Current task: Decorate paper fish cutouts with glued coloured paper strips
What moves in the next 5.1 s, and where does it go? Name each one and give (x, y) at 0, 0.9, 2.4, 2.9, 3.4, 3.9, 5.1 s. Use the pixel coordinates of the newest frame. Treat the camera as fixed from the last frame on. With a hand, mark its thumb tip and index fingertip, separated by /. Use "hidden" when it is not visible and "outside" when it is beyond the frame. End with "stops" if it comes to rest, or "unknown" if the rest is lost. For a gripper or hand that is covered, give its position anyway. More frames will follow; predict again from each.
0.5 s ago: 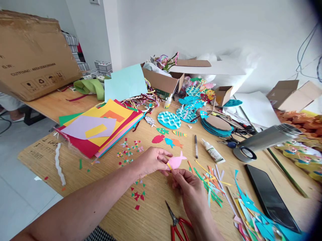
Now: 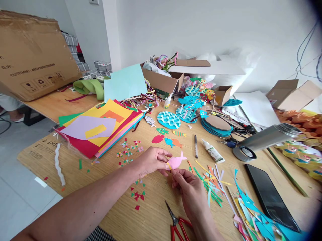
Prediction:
pink paper fish cutout: (176, 161) (175, 162) (178, 163) (177, 163) (176, 163) (177, 163) (175, 154)
thin yellow paper strip: (170, 167) (170, 166) (172, 169) (171, 168) (171, 168) hidden (177, 166)
left hand: (173, 169)/(175, 158) (173, 169)/(174, 158) (177, 170)/(175, 169) (176, 169)/(173, 172) (174, 169)/(172, 172) (174, 169)/(170, 173) (173, 158)/(170, 161)
right hand: (172, 169)/(170, 175) (172, 169)/(170, 175) (173, 168)/(174, 177) (173, 169)/(173, 176) (173, 169)/(173, 177) (173, 169)/(173, 177) (234, 170)/(228, 171)

